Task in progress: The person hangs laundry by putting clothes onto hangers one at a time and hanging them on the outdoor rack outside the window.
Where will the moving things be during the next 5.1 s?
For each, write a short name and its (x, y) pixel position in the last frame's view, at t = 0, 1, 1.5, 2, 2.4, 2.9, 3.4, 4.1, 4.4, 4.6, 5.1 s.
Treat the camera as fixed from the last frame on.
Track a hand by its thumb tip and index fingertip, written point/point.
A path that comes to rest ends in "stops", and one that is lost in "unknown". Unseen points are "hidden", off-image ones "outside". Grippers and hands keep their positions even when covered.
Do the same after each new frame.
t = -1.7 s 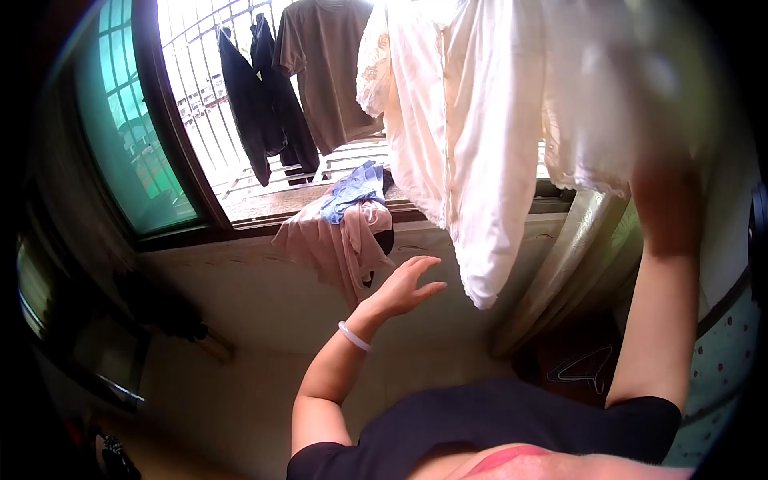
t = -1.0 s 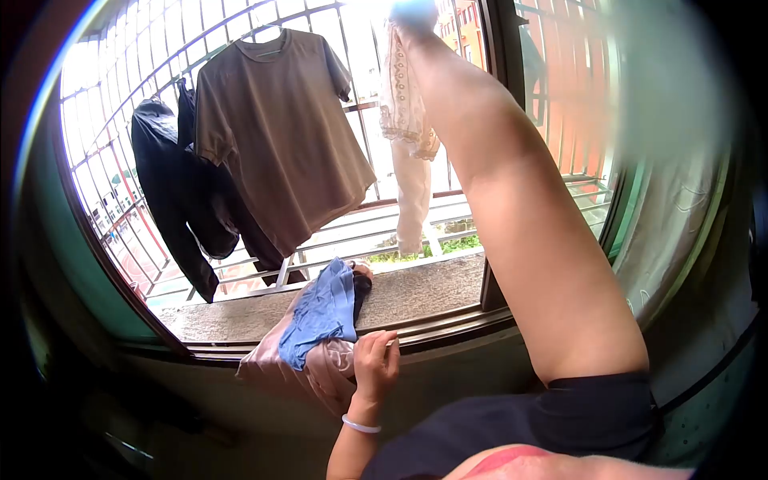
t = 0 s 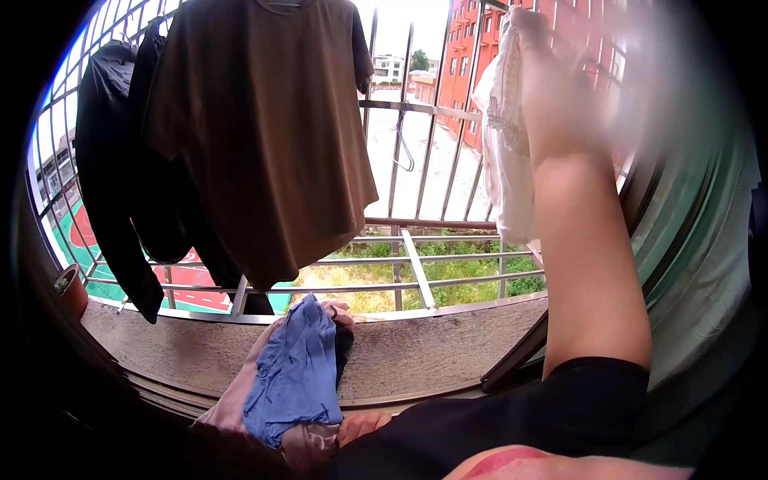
blue boxer shorts: (296, 370) (285, 404) outside outside outside outside outside outside outside outside outside
left hand: (389, 416)/(383, 415) (324, 479)/(323, 479) outside outside outside outside outside outside outside outside outside
right hand: (513, 9)/(521, 21) (308, 317)/(307, 314) outside outside outside outside outside outside outside outside outside

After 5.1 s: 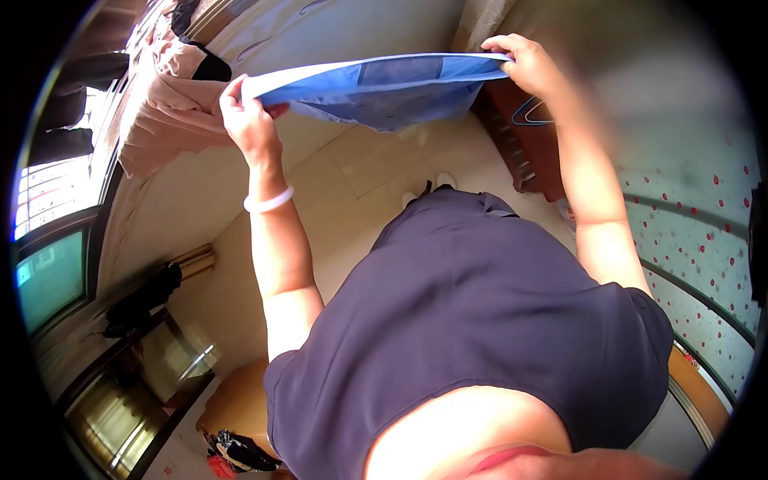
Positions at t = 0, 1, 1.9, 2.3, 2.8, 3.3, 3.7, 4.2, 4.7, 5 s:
blue boxer shorts: (384, 90) (340, 184) (361, 147) (402, 126) (399, 143) (379, 124) (447, 108) (409, 45) (424, 60) outside
left hand: (246, 83)/(249, 78) (264, 182)/(275, 160) (283, 107)/(288, 97) (328, 115)/(335, 124) (308, 118)/(333, 104) (314, 94)/(344, 73) (377, 112)/(408, 102) (302, 66)/(319, 53) (275, 74)/(273, 78) (189, 29)/(196, 13)
right hand: (506, 62)/(485, 46) (441, 204)/(430, 191) (454, 157)/(449, 154) (500, 91)/(480, 88) (479, 103)/(465, 109) (438, 117)/(415, 121) (495, 62)/(477, 59) (525, 86)/(517, 81) (558, 58)/(544, 55) outside

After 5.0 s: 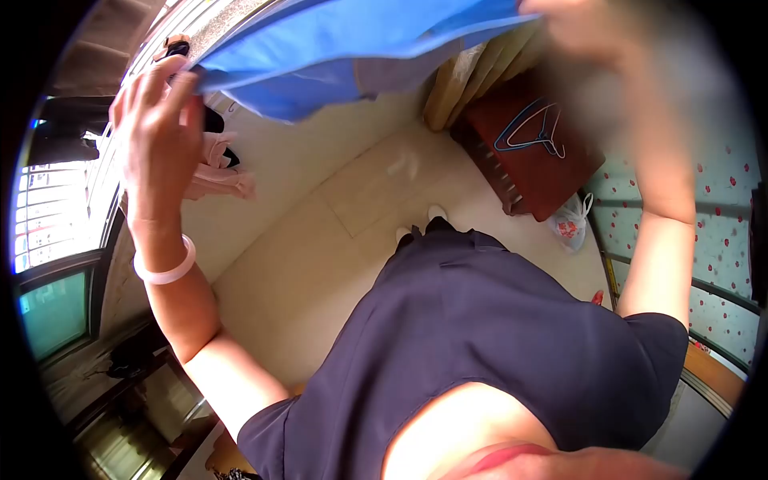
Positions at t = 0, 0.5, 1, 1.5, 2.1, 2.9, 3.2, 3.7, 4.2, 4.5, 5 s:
blue boxer shorts: (354, 50) (392, 56) (446, 99) (452, 114) (454, 103) (455, 100) (443, 117) (450, 120) (462, 104) (482, 89) (504, 77)
bright blue hanger: (523, 128) (523, 128) (523, 128) (523, 128) (523, 128) (524, 129) (518, 130) (515, 126) (555, 148) (578, 159) (526, 58)
white hanger: (538, 126) (538, 126) (538, 126) (538, 126) (534, 127) (553, 180) stops
left hand: (188, 94)/(193, 79) (289, 1)/(279, 17) (360, 22)/(336, 14) (420, 53)/(416, 48) (445, 54)/(445, 45) (446, 63)/(446, 59) (422, 72)/(418, 73) (436, 80)/(424, 80) (429, 61)/(419, 62) (450, 52)/(450, 47) (492, 11)/(477, 11)
right hand: (549, 30)/(524, 24) (555, 35)/(538, 29) (490, 155)/(482, 140) (531, 143)/(529, 143) (541, 141)/(539, 143) (535, 135)/(536, 142) (528, 138)/(529, 144) (524, 136)/(526, 139) (564, 140)/(562, 146) (604, 146)/(592, 146) (614, 73)/(593, 60)

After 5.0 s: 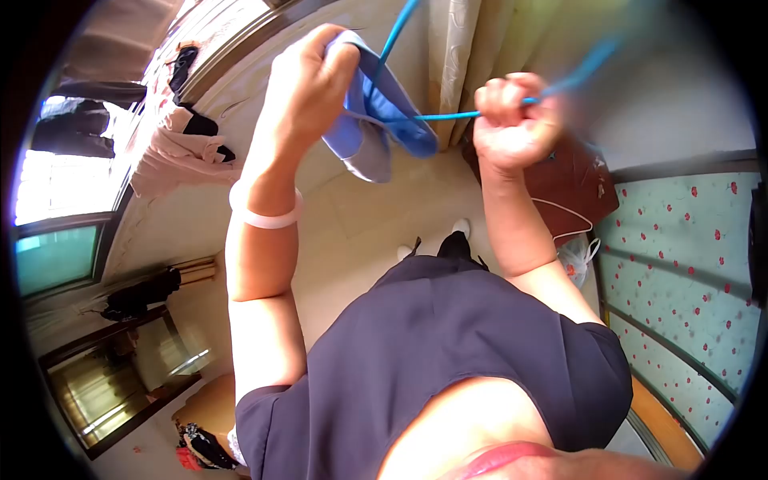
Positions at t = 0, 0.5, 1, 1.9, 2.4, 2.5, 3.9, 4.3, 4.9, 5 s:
blue boxer shorts: (374, 118) (359, 129) (382, 138) (241, 156) (147, 231) (145, 238) (103, 65) (59, 165) (55, 176) (54, 176)
bright blue hanger: (450, 84) (391, 89) (378, 54) (180, 44) (114, 129) (103, 128) hidden hidden (40, 162) hidden
left hand: (346, 46)/(350, 45) (243, 92)/(243, 83) (268, 105)/(269, 91) (108, 206)/(105, 195) (81, 265)/(90, 254) (73, 260)/(92, 254) (103, 150)/(106, 146) (102, 205)/(101, 204) (115, 191)/(109, 187) (112, 192)/(106, 189)
right hand: (558, 98)/(512, 80) (445, 99)/(461, 115) (361, 27)/(365, 34) (557, 24)/outside (147, 20)/(163, 53) unknown

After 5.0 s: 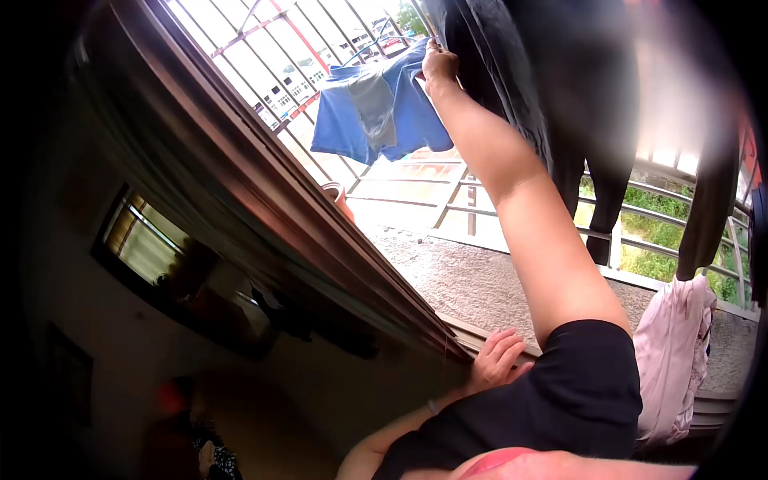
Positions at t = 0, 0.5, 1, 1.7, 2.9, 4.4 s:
blue boxer shorts: (378, 110) (413, 94) (414, 123) (427, 124) (523, 192) (523, 192)
bright blue hanger: (374, 50) (403, 71) hidden hidden hidden hidden
pale pink garment: (672, 358) (672, 358) (672, 358) (672, 358) (672, 358) (657, 415)
left hand: (526, 363)/(524, 345) (513, 354)/(511, 339) (513, 356)/(510, 343) (517, 360)/(516, 349) (532, 391)/(540, 385) (705, 359)/(711, 346)
right hand: (431, 39)/(419, 49) (438, 55)/(437, 63) (440, 74)/(440, 74) (444, 98)/(455, 100) outside unknown

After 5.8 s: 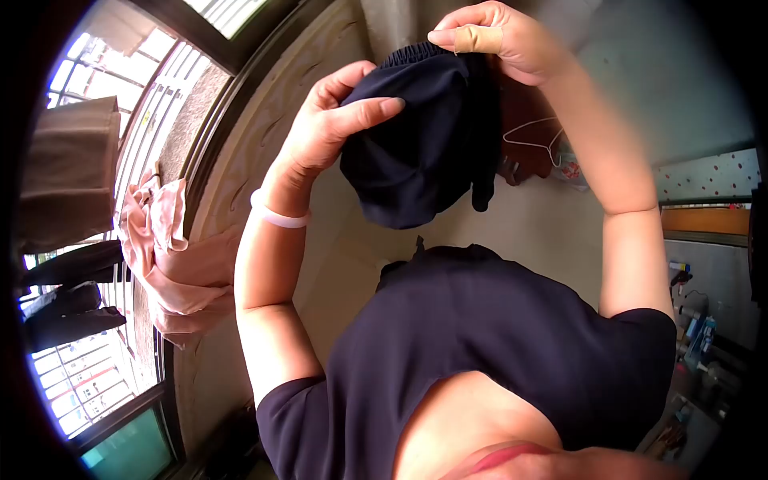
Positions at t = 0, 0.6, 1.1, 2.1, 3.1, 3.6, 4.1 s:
white hanger: (538, 136) (538, 136) (538, 136) (538, 136) (538, 132) (540, 68) (462, 87)
black shorts: (422, 134) (460, 104) (434, 68) (447, 134) (460, 149) (437, 136) (449, 120)
left hand: (394, 103)/(394, 87) (386, 44)/(384, 35) (321, 10)/(328, 8) (444, 117)/(442, 120) (447, 125)/(442, 129) (427, 104)/(427, 103) (383, 88)/(373, 72)
right hand: (441, 40)/(429, 45) (528, 62)/(529, 49) (547, 27)/(537, 24) (520, 138)/(520, 141) (551, 129)/(550, 129) (574, 65)/(560, 80) (510, 74)/(507, 102)

